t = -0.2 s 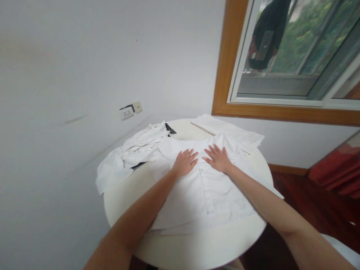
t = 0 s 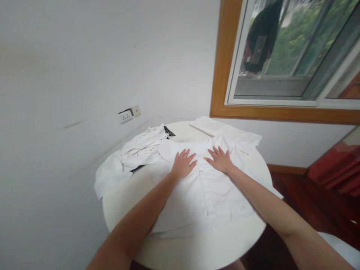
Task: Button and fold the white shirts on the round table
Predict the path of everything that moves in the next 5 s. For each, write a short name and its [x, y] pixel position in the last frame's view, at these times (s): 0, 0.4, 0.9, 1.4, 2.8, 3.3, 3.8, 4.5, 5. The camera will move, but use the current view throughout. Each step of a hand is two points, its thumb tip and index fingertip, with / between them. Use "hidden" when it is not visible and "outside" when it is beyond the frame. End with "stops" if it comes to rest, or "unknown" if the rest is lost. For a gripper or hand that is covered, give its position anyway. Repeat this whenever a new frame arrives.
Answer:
left hand: [196, 161]/[195, 153] [197, 163]/[192, 153] [188, 152]/[186, 145] [187, 153]/[183, 146] [196, 199]/[201, 185] [197, 210]/[203, 191] [202, 236]/[207, 211] [206, 235]/[212, 229] [212, 225]/[215, 209]
right hand: [205, 158]/[209, 150] [206, 159]/[210, 151] [210, 150]/[211, 143] [213, 148]/[214, 143] [213, 207]/[208, 186] [218, 237]/[208, 213] [221, 223]/[212, 218] [219, 227]/[211, 221] [219, 212]/[212, 207]

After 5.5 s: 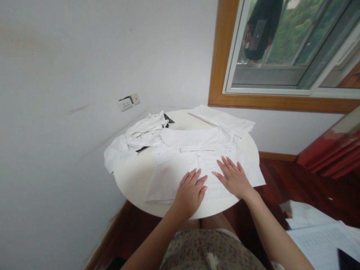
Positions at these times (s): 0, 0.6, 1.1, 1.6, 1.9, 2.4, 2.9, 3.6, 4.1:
white button-up shirt: [199, 160] [199, 160] [199, 160] [199, 160] [199, 160] [199, 161] [199, 158] [199, 156] [198, 138]
left hand: [205, 188]/[208, 177] [206, 189]/[208, 178] [181, 181]/[182, 168] [172, 185]/[172, 171] [180, 188]/[182, 178] [187, 197]/[190, 190] [172, 186]/[181, 181] [160, 171]/[159, 174] [164, 123]/[163, 122]
right hand: [216, 174]/[218, 161] [230, 169]/[231, 160] [197, 184]/[194, 173] [198, 183]/[194, 172] [200, 182]/[195, 176] [208, 198]/[205, 186] [213, 190]/[205, 184] [257, 180]/[248, 174] [235, 127]/[235, 128]

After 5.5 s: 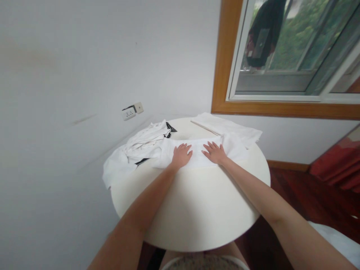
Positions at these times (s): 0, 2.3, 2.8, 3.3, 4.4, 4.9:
white button-up shirt: [199, 153] [241, 134] [225, 125] stops
left hand: [191, 151]/[191, 145] [193, 129]/[195, 125] [200, 124]/[195, 122] [220, 139]/[219, 131] [147, 135]/[138, 134] [129, 125]/[129, 128]
right hand: [203, 151]/[204, 145] [281, 117]/[281, 119] [246, 132]/[247, 131] [241, 135]/[254, 126] [205, 154]/[203, 152] [206, 152]/[204, 151]

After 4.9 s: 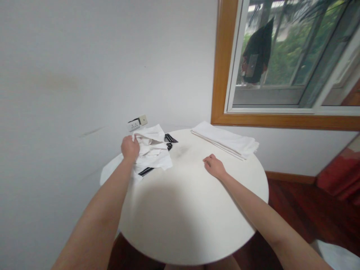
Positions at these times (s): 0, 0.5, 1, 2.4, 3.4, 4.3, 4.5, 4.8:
white button-up shirt: [145, 151] [165, 150] [188, 189] [194, 185] [195, 196] stops
left hand: [135, 137]/[135, 139] [151, 108]/[155, 111] [184, 151]/[184, 151] [189, 174]/[190, 164] [179, 172]/[178, 174] [188, 154]/[187, 149] [187, 152]/[185, 150] [183, 153]/[180, 151]
right hand: [206, 163]/[204, 162] [194, 171]/[195, 151] [204, 161]/[202, 162] [201, 177]/[202, 165] [235, 177]/[229, 173] [202, 164]/[204, 163] [209, 160]/[207, 160] [207, 164]/[208, 157]

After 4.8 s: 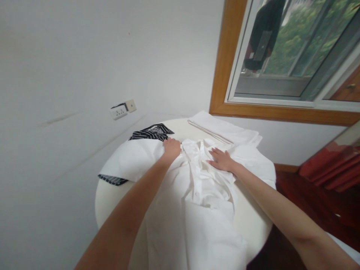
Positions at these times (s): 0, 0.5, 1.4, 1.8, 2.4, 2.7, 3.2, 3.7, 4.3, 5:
white button-up shirt: [197, 195] [194, 206] [194, 201] [196, 208] [196, 205] [195, 204] [197, 203] [197, 205] [196, 200] [197, 200]
left hand: [181, 148]/[178, 146] [182, 156]/[178, 153] [186, 159]/[188, 151] [186, 152]/[188, 150] [187, 155]/[187, 153] [186, 147]/[184, 149] [188, 149]/[190, 146] [179, 149]/[177, 146] [181, 147]/[179, 149] [178, 146]/[177, 145]
right hand: [209, 161]/[210, 152] [213, 167]/[210, 163] [200, 160]/[201, 151] [204, 162]/[203, 156] [204, 161]/[203, 156] [205, 159]/[203, 156] [202, 161]/[202, 155] [210, 142]/[211, 144] [209, 138]/[208, 136] [210, 139]/[212, 136]

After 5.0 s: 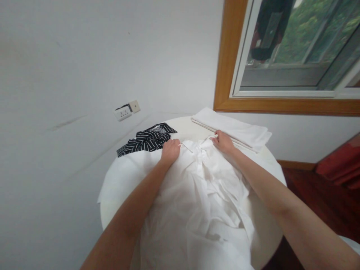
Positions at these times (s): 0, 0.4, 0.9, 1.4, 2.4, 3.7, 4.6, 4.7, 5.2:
left hand: [180, 145]/[179, 144] [194, 151]/[195, 146] [196, 154]/[195, 147] [200, 155]/[205, 151] [199, 155]/[201, 148] [200, 158]/[199, 150] [199, 159]/[198, 150] [199, 158]/[198, 150] [201, 155]/[198, 147]
right hand: [213, 137]/[215, 133] [205, 152]/[205, 148] [207, 152]/[207, 149] [204, 147]/[200, 145] [204, 156]/[204, 148] [205, 160]/[204, 151] [211, 149]/[213, 142] [207, 151]/[212, 143] [210, 150]/[210, 143]

